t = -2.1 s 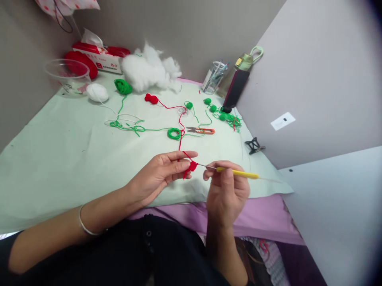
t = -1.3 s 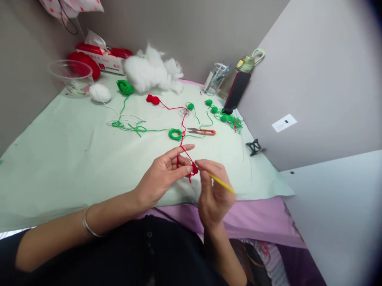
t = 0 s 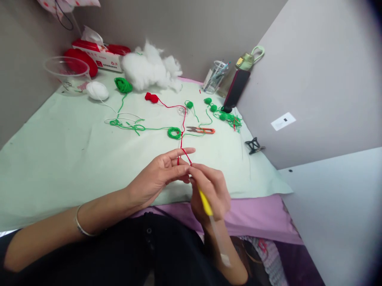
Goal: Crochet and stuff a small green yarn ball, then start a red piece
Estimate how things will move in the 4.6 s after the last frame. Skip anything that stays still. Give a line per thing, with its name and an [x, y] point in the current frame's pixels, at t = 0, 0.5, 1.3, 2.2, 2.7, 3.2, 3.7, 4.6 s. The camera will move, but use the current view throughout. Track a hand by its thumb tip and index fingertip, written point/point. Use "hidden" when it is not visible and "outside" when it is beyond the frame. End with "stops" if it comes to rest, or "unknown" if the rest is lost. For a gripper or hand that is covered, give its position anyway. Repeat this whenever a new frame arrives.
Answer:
yellow-handled crochet hook: [205, 203] [233, 180] [220, 186] [218, 177] [216, 176] [214, 172] [214, 171] [216, 174]
small red crochet piece: [190, 174] [196, 169] [194, 169] [194, 171] [192, 172] [194, 172] [203, 171] [196, 159]
left hand: [194, 164]/[198, 151] [200, 169]/[203, 159] [197, 164]/[199, 153] [194, 164]/[198, 152] [193, 170]/[201, 155] [193, 170]/[204, 157] [187, 170]/[200, 160] [196, 162]/[196, 142]
right hand: [196, 179]/[190, 169] [209, 170]/[201, 165] [200, 172]/[195, 164] [196, 169]/[199, 168] [194, 169]/[198, 169] [198, 169]/[201, 168] [207, 169]/[204, 167] [197, 160]/[202, 160]

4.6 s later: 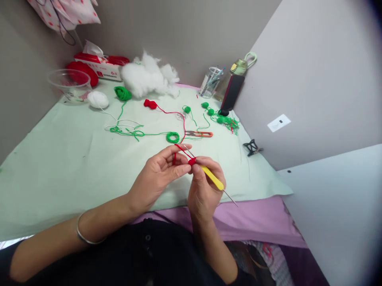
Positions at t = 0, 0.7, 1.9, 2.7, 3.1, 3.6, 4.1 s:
yellow-handled crochet hook: [212, 177] [211, 181] [230, 179] [230, 188] [216, 197] [229, 179] [198, 200]
small red crochet piece: [192, 163] [190, 165] [185, 170] [186, 169] [188, 170] [186, 173] [185, 180]
left hand: [192, 165]/[192, 146] [192, 164]/[193, 150] [187, 163]/[191, 149] [186, 163]/[190, 152] [189, 167]/[188, 152] [188, 165]/[190, 156] [192, 165]/[194, 156]
right hand: [193, 163]/[198, 163] [192, 166]/[195, 166] [208, 173]/[200, 168] [208, 176]/[200, 176] [194, 181]/[190, 171] [211, 175]/[203, 173] [192, 177]/[186, 168]

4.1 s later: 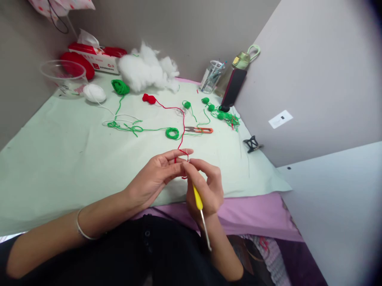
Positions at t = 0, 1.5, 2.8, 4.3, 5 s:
yellow-handled crochet hook: [198, 197] [229, 176] [200, 195] [222, 183] [220, 199]
small red crochet piece: [184, 176] [185, 169] hidden [189, 170] [189, 168]
right hand: [192, 173]/[186, 164] [207, 172]/[199, 165] [195, 170]/[189, 163] [202, 170]/[195, 166] [199, 176]/[193, 169]

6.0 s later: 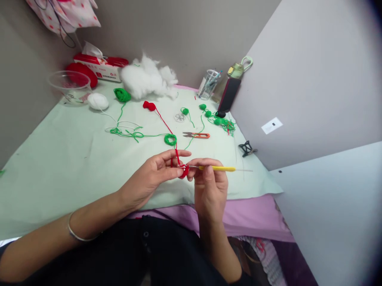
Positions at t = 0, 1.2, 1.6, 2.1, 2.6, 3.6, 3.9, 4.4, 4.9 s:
yellow-handled crochet hook: [218, 168] [212, 152] [200, 137] [194, 136] [202, 141] [211, 153] [196, 169] [209, 156] [206, 162]
small red crochet piece: [184, 172] [186, 151] [181, 146] [179, 145] [185, 145] [170, 157] [175, 162] [169, 156] [180, 159]
left hand: [188, 169]/[192, 154] [188, 148]/[189, 137] [183, 143]/[184, 139] [181, 143]/[183, 141] [183, 143]/[183, 134] [173, 151]/[175, 138] [179, 154]/[177, 138] [170, 150]/[175, 142] [178, 158]/[178, 141]
right hand: [206, 165]/[198, 165] [196, 145]/[189, 141] [188, 138]/[183, 138] [187, 139]/[183, 139] [192, 140]/[187, 141] [197, 152]/[191, 149] [181, 157]/[175, 150] [199, 152]/[193, 151] [188, 156]/[182, 151]

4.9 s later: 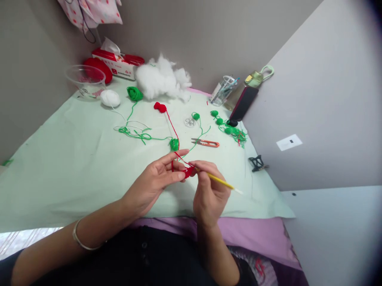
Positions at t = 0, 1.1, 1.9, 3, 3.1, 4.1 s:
yellow-handled crochet hook: [220, 181] [198, 203] [214, 184] [220, 181] [222, 182] [227, 178]
small red crochet piece: [189, 172] [187, 169] [185, 173] [187, 175] [191, 175] [180, 167]
left hand: [188, 172]/[188, 151] [189, 165]/[191, 155] [187, 167]/[186, 146] [190, 173]/[192, 157] [191, 172]/[191, 155] [183, 165]/[188, 156]
right hand: [199, 170]/[193, 165] [192, 179]/[189, 170] [196, 174]/[190, 168] [204, 172]/[196, 170] [196, 174]/[190, 169] [207, 172]/[200, 168]

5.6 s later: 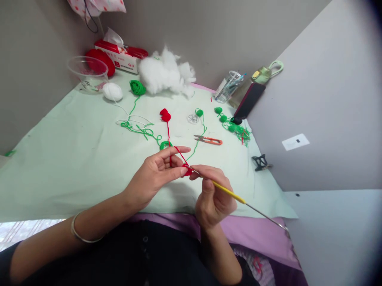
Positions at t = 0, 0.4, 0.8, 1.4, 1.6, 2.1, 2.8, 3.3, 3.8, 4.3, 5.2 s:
yellow-handled crochet hook: [228, 192] [233, 187] [231, 190] [230, 190] [230, 191] [216, 199] [230, 179] [229, 175] [227, 173] [222, 188] [230, 181]
left hand: [189, 168]/[190, 150] [188, 166]/[188, 148] [187, 166]/[188, 152] [187, 166]/[189, 153] [186, 166]/[189, 153] [184, 165]/[185, 151] [189, 164]/[189, 146] [186, 162]/[188, 146] [187, 163]/[188, 147] [188, 166]/[189, 147] [186, 167]/[185, 144]
right hand: [207, 177]/[197, 172] [212, 176]/[205, 171] [211, 178]/[203, 172] [208, 179]/[201, 172] [207, 178]/[201, 171] [196, 181]/[191, 173] [210, 172]/[204, 168] [214, 169]/[207, 166] [214, 168]/[206, 166] [203, 174]/[197, 167] [213, 174]/[206, 169]

